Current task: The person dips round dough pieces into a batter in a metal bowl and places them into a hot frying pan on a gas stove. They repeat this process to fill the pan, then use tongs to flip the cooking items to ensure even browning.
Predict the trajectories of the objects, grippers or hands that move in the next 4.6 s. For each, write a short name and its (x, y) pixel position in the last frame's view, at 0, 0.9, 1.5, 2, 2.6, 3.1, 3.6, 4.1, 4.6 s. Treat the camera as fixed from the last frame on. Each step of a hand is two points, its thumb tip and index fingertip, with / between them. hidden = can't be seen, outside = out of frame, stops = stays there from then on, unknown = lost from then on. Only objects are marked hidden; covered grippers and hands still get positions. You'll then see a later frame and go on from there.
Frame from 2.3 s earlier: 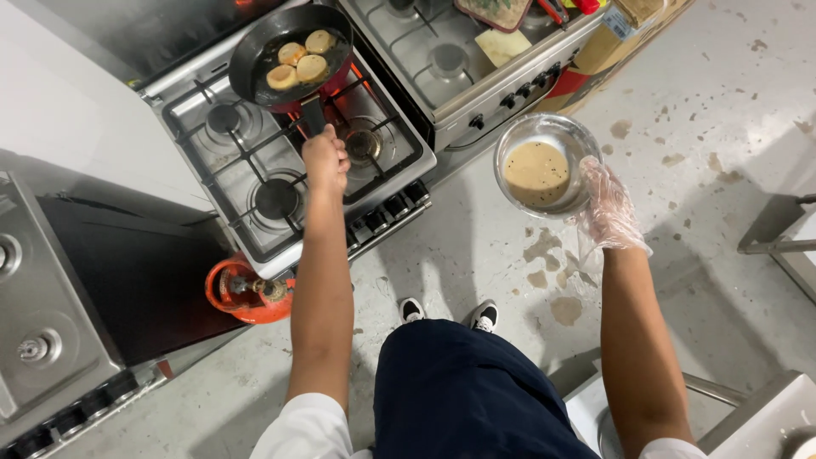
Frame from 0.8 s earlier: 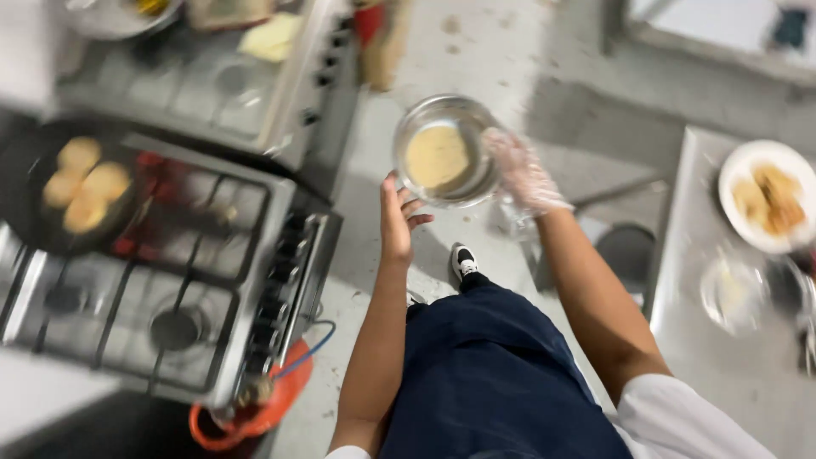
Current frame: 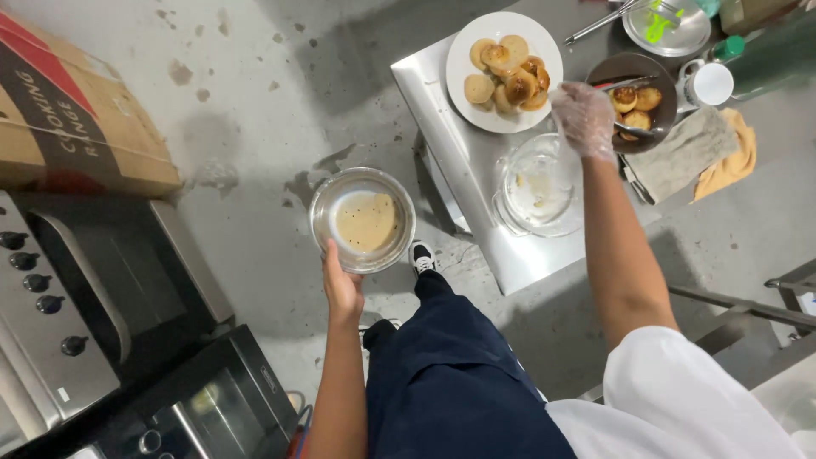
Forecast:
metal batter bowl: (362, 219) (347, 222) (347, 217) (378, 187) (385, 164) (245, 245) (83, 394) outside outside
round pale dough piece: (513, 50) hidden hidden (501, 46) (366, 181) (229, 273) (58, 433) outside outside
left hand: (329, 245)/(338, 230) (315, 246)/(325, 234) (315, 241)/(324, 228) (342, 210)/(354, 199) (344, 194)/(346, 167) (208, 297)/(221, 264) outside/(75, 396) outside outside
right hand: (552, 102)/(559, 88) (475, 64)/(482, 38) (480, 84)/(495, 58) (510, 48)/(512, 36) (382, 194)/(356, 156) (253, 264)/(230, 251) (89, 409)/(35, 411) outside outside

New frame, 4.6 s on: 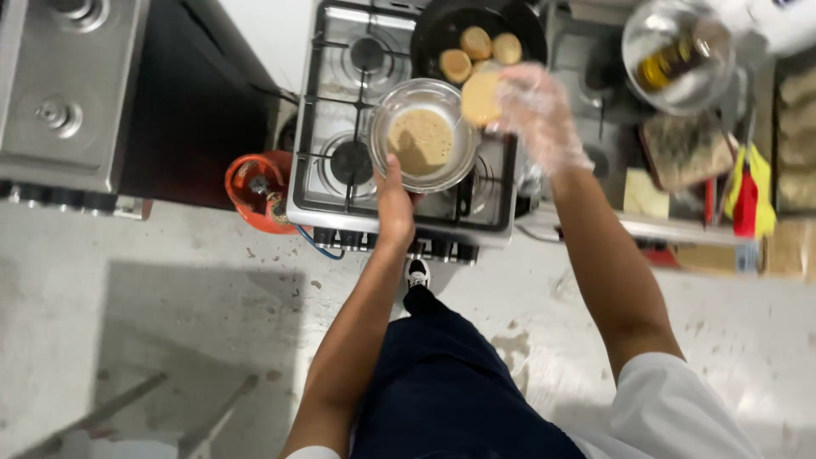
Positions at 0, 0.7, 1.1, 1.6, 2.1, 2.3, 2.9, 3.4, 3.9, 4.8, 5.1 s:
metal batter bowl: (423, 135) (348, 155) (439, 149) (535, 313) outside outside outside outside outside outside (516, 436)
round pale dough piece: (481, 98) (476, 58) (473, 37) stops
round pale dough piece: outside outside outside outside outside outside outside outside outside outside (507, 446)
left hand: (390, 157)/(391, 149) (317, 180)/(318, 177) (398, 159)/(389, 156) (507, 303)/(506, 284) outside outside outside outside outside (510, 453)/(507, 421) (488, 424)/(493, 396)
right hand: (500, 94)/(499, 77) (470, 2)/(476, 5) (532, 42)/(526, 46) (561, 347)/(570, 338) outside outside outside outside outside outside outside/(526, 446)

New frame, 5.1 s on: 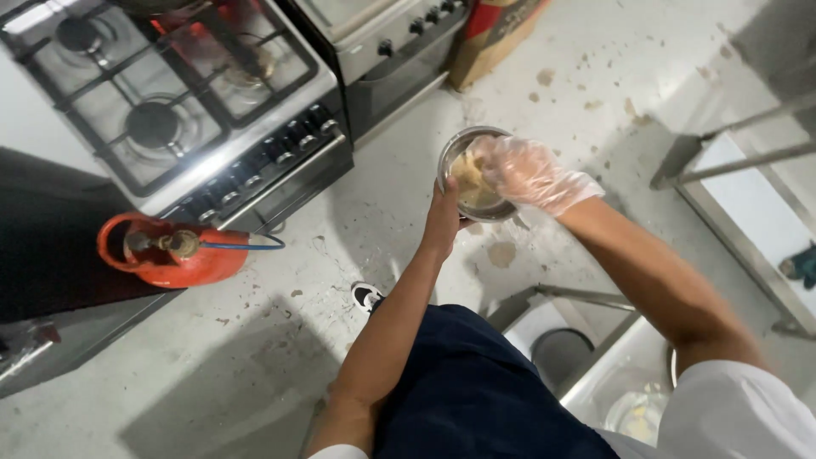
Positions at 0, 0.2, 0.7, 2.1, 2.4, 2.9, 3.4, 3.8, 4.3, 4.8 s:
metal batter bowl: (485, 173) (458, 160) (388, 135) (179, 45) (163, 84) (155, 98) (228, 51) (338, 98) (519, 255) (537, 287)
round pale dough piece: (468, 171) (459, 165) (384, 136) outside outside outside outside stops
left hand: (450, 178)/(451, 169) (422, 167)/(423, 155) (349, 151)/(351, 136) (172, 81)/(176, 79) (156, 113)/(158, 117) (145, 128)/(149, 129) (199, 74)/(213, 75) (306, 112)/(315, 109) (491, 247)/(499, 250) (519, 284)/(523, 285)
right hand: (485, 173)/(479, 156) (467, 157)/(459, 144) (367, 144)/(377, 120) outside outside outside outside (330, 77)/(327, 64) (647, 307)/(641, 298) (678, 357)/(690, 356)

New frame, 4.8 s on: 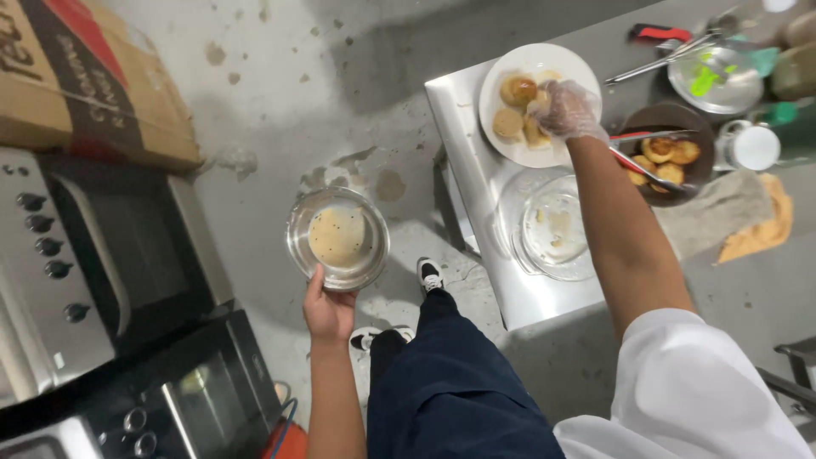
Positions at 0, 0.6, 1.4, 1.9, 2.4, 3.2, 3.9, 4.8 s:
metal batter bowl: (338, 238) (360, 231) (384, 224) (406, 184) (311, 243) outside outside outside
round golden dough piece: (518, 89) (504, 59) (498, 68) (438, 130) (236, 358) outside outside outside
left hand: (314, 268)/(327, 251) (339, 260)/(351, 244) (360, 250)/(369, 236) (372, 215)/(379, 199) (271, 288)/(280, 254) outside outside outside
right hand: (531, 108)/(541, 89) (513, 76)/(525, 56) (502, 97)/(515, 65) (468, 98)/(466, 89) (315, 285)/(289, 260) outside outside outside

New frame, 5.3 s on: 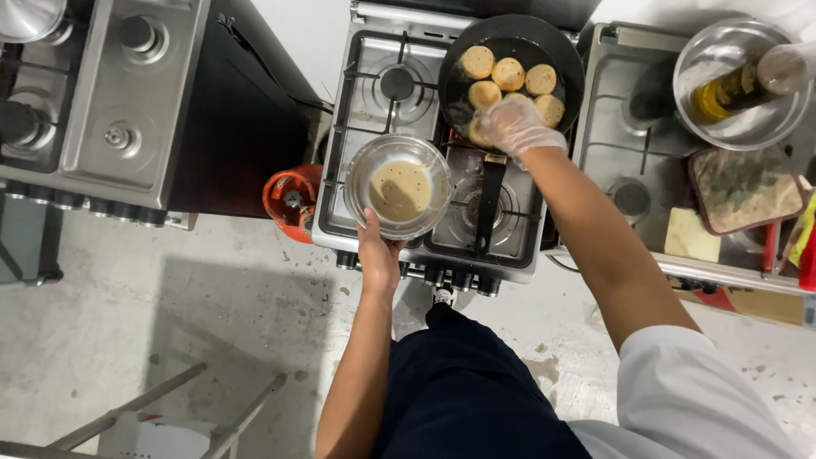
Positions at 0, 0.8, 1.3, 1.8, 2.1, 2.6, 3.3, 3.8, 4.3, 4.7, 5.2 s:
metal batter bowl: (398, 186) (459, 199) (411, 203) (407, 183) (404, 183) (403, 183) (393, 187) (392, 185) (399, 186) (415, 186) (509, 233)
round pale dough piece: (548, 110) (548, 110) (561, 100) (556, 87) (553, 98) (551, 105) (551, 113) stops
round orange-tinged dough piece: (509, 74) (509, 74) (509, 74) (509, 74) (509, 74) (509, 74) (513, 51) (502, 53) stops
left hand: (366, 211)/(368, 198) (420, 216)/(425, 203) (379, 225)/(380, 211) (373, 207)/(375, 197) (372, 207)/(374, 196) (371, 207)/(374, 197) (360, 210)/(362, 199) (358, 210)/(361, 198) (364, 209)/(366, 198) (378, 207)/(382, 198) (464, 238)/(470, 219)
right hand: (490, 125)/(501, 128) (616, 120)/(620, 117) (553, 109)/(568, 106) (571, 76)/(575, 74) (567, 79)/(575, 80) (564, 86)/(572, 86) (536, 72)/(540, 73) (519, 91)/(520, 92) (555, 107)/(529, 102) (567, 69)/(564, 77) (576, 245)/(581, 229)

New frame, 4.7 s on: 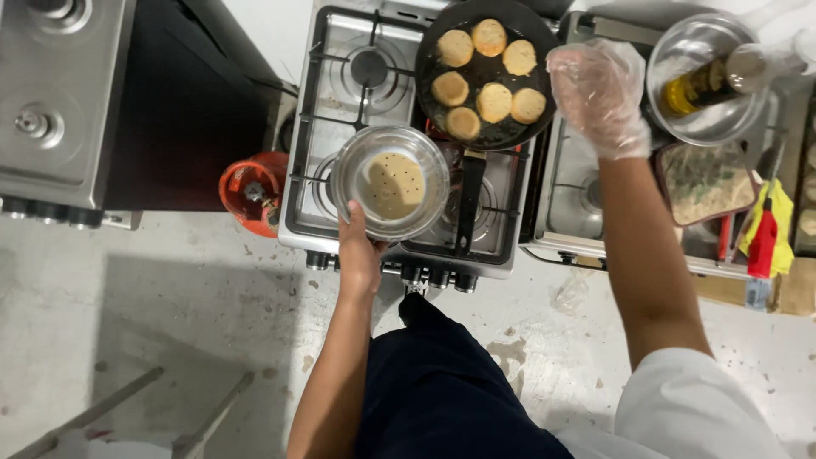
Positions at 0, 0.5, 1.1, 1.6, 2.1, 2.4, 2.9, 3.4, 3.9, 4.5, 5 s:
metal batter bowl: (390, 182) (487, 237) (522, 403) outside outside outside outside outside outside outside outside
left hand: (350, 205)/(353, 193) (442, 242)/(447, 220) (493, 388)/(498, 358) outside outside outside outside outside outside outside outside
right hand: (553, 68)/(549, 75) (560, 255)/(565, 238) outside outside outside outside outside outside outside outside outside

